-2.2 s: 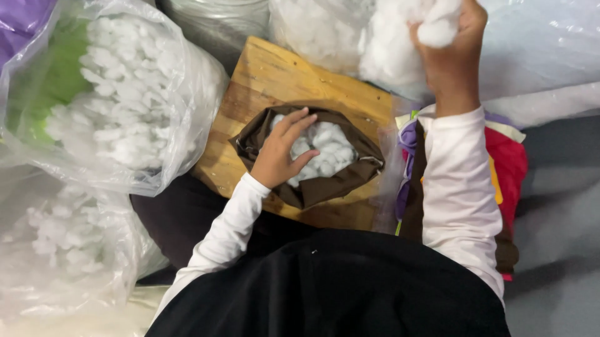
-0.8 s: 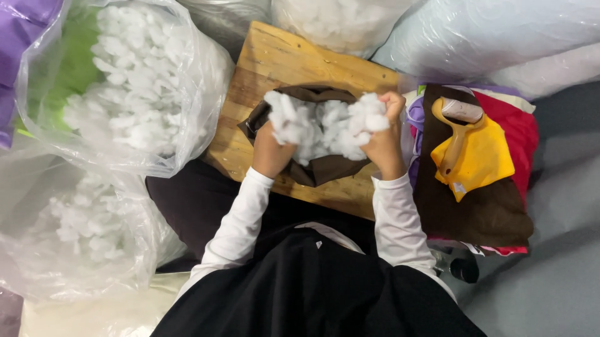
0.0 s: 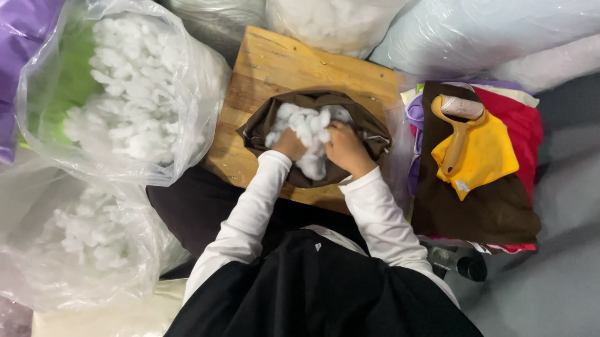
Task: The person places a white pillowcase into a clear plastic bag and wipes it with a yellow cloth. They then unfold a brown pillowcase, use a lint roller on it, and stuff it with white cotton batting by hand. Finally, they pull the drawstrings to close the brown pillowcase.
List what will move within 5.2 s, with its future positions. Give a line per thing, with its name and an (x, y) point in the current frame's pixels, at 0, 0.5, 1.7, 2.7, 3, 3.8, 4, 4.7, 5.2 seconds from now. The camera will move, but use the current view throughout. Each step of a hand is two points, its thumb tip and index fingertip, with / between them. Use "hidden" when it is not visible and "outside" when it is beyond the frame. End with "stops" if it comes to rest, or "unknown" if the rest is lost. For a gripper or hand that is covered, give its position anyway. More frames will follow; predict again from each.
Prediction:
brown pillowcase with white zipper: (315, 139) (315, 139) (336, 137) (331, 130) (332, 136) (326, 134) (332, 133) stops
handful of white cotton batting: (309, 134) (326, 119) (346, 137) hidden hidden hidden hidden hidden hidden
left hand: (316, 137)/(314, 132) (307, 143)/(321, 102) (322, 138)/(320, 113) (260, 104)/(259, 93) (266, 118)/(252, 98) (290, 114)/(291, 104) (285, 143)/(280, 85) (320, 22)/outside outside
right hand: (326, 141)/(325, 132) (350, 131)/(356, 114) (410, 136)/(409, 124) (415, 131)/(414, 126) (416, 132)/(412, 128) (358, 168)/(354, 113) (361, 160)/(351, 113) (359, 32)/outside outside

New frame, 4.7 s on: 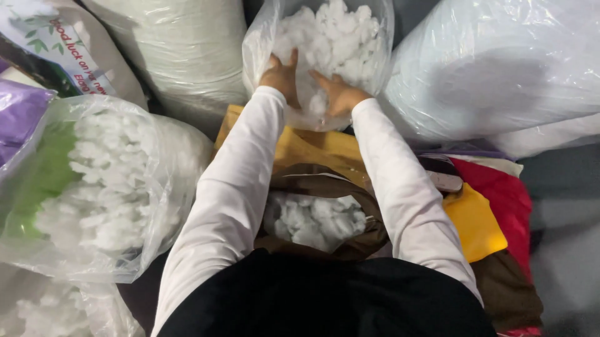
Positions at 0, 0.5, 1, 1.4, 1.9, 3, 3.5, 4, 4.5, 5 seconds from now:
handful of white cotton batting: hidden (316, 92) (309, 223) (288, 261) (299, 274) (280, 260) (283, 276) (302, 277) (297, 265) (291, 250)
left hand: (294, 114)/(294, 48) (304, 93)/(308, 72) (299, 211)/(293, 206) (313, 300)/(303, 241) (270, 251)/(262, 240) (288, 259)/(285, 250) (299, 284)/(292, 255) (279, 261)/(278, 242) (303, 281)/(310, 244) (283, 170)/(275, 157)
right hand: (330, 125)/(311, 70) (339, 95)/(322, 74) (356, 197)/(350, 184) (316, 262)/(313, 258) (364, 263)/(367, 268) (302, 248)/(294, 234) (300, 288)/(297, 263) (362, 255)/(360, 251) (303, 266)/(313, 248) (303, 260)/(305, 247)

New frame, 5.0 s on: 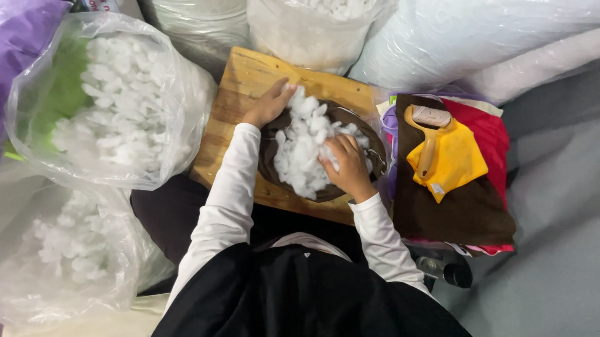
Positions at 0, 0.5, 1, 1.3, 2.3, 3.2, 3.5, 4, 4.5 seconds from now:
brown pillowcase with white zipper: (321, 150) (321, 150) (321, 150) (321, 150) (324, 149) (333, 144) (337, 156) (336, 119) (315, 130)
handful of white cotton batting: (309, 145) (319, 153) (319, 150) (315, 147) (325, 147) hidden hidden hidden hidden
left hand: (297, 85)/(286, 80) (299, 165)/(315, 129) (300, 151)/(307, 116) (294, 140)/(299, 130) (296, 159)/(284, 116) (223, 112)/(248, 113) (252, 134)/(248, 132) (206, 62)/(208, 24) (249, 174)/(263, 176)
right hand: (320, 155)/(322, 143) (312, 175)/(312, 149) (339, 158)/(336, 136) (318, 158)/(316, 125) (390, 153)/(385, 147) (444, 155)/(447, 136) (429, 155)/(441, 152) (494, 124)/(505, 97) (376, 181)/(366, 201)

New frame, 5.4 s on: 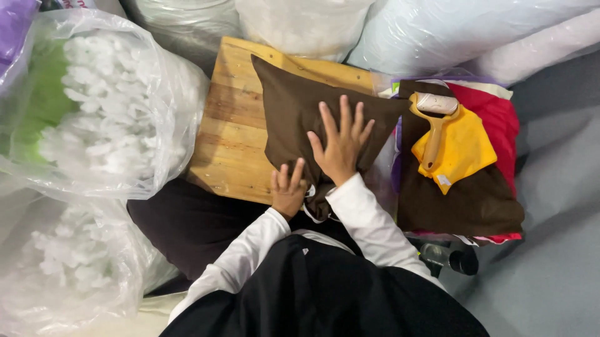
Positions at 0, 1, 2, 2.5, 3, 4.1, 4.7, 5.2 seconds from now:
brown pillowcase with white zipper: (323, 129) (324, 132) (325, 130) (324, 128) (321, 132) (302, 121) (317, 135) (324, 134)
left hand: (302, 177)/(301, 180) (310, 184)/(300, 179) (305, 170)/(282, 160) (301, 174)/(283, 140) (299, 179)/(283, 139) (345, 195)/(298, 168) (318, 172)/(318, 171) (315, 166)/(318, 158)
right hand: (309, 130)/(321, 105) (303, 143)/(314, 115) (288, 121)/(295, 96) (266, 127)/(265, 105) (318, 125)/(321, 99) (351, 110)/(346, 111) (348, 195)/(342, 201) (349, 149)/(351, 131)

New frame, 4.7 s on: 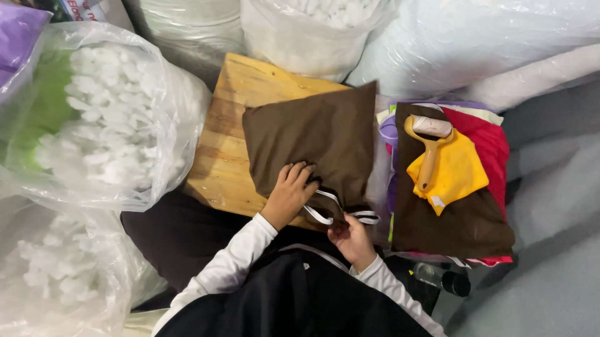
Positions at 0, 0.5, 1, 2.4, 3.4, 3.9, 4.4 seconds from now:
brown pillowcase with white zipper: (314, 150) (321, 149) (317, 143) (317, 152) (345, 176) (344, 180) (360, 203)
left hand: (314, 186)/(314, 185) (312, 180)/(315, 172) (313, 178)/(313, 171) (300, 183)/(299, 175) (265, 152)/(260, 159) (208, 130)/(242, 121) (323, 193)/(310, 192)
right hand: (344, 209)/(338, 214) (344, 163)/(345, 146) (310, 121)/(316, 96) (354, 153)/(358, 136) (466, 175)/(458, 174) (473, 166)/(456, 166) (467, 156)/(444, 147)

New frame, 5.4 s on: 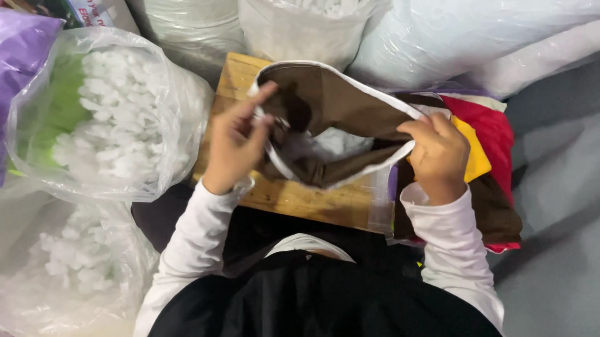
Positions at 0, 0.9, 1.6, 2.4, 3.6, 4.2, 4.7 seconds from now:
brown pillowcase with white zipper: (336, 126) (338, 151) (332, 158) (319, 167) (315, 154) (323, 163) (323, 163)
left hand: (267, 122)/(273, 87) (273, 140)/(260, 110) (244, 126)/(253, 101) (260, 147)/(253, 148) (291, 132)/(295, 134) (311, 173)/(314, 152) (304, 172)/(301, 157)
right hand: (419, 116)/(397, 129) (438, 138)/(423, 132) (435, 147)/(422, 146) (390, 157)/(397, 154) (331, 160)/(322, 152) (341, 165)/(336, 158) (343, 165)/(338, 148)

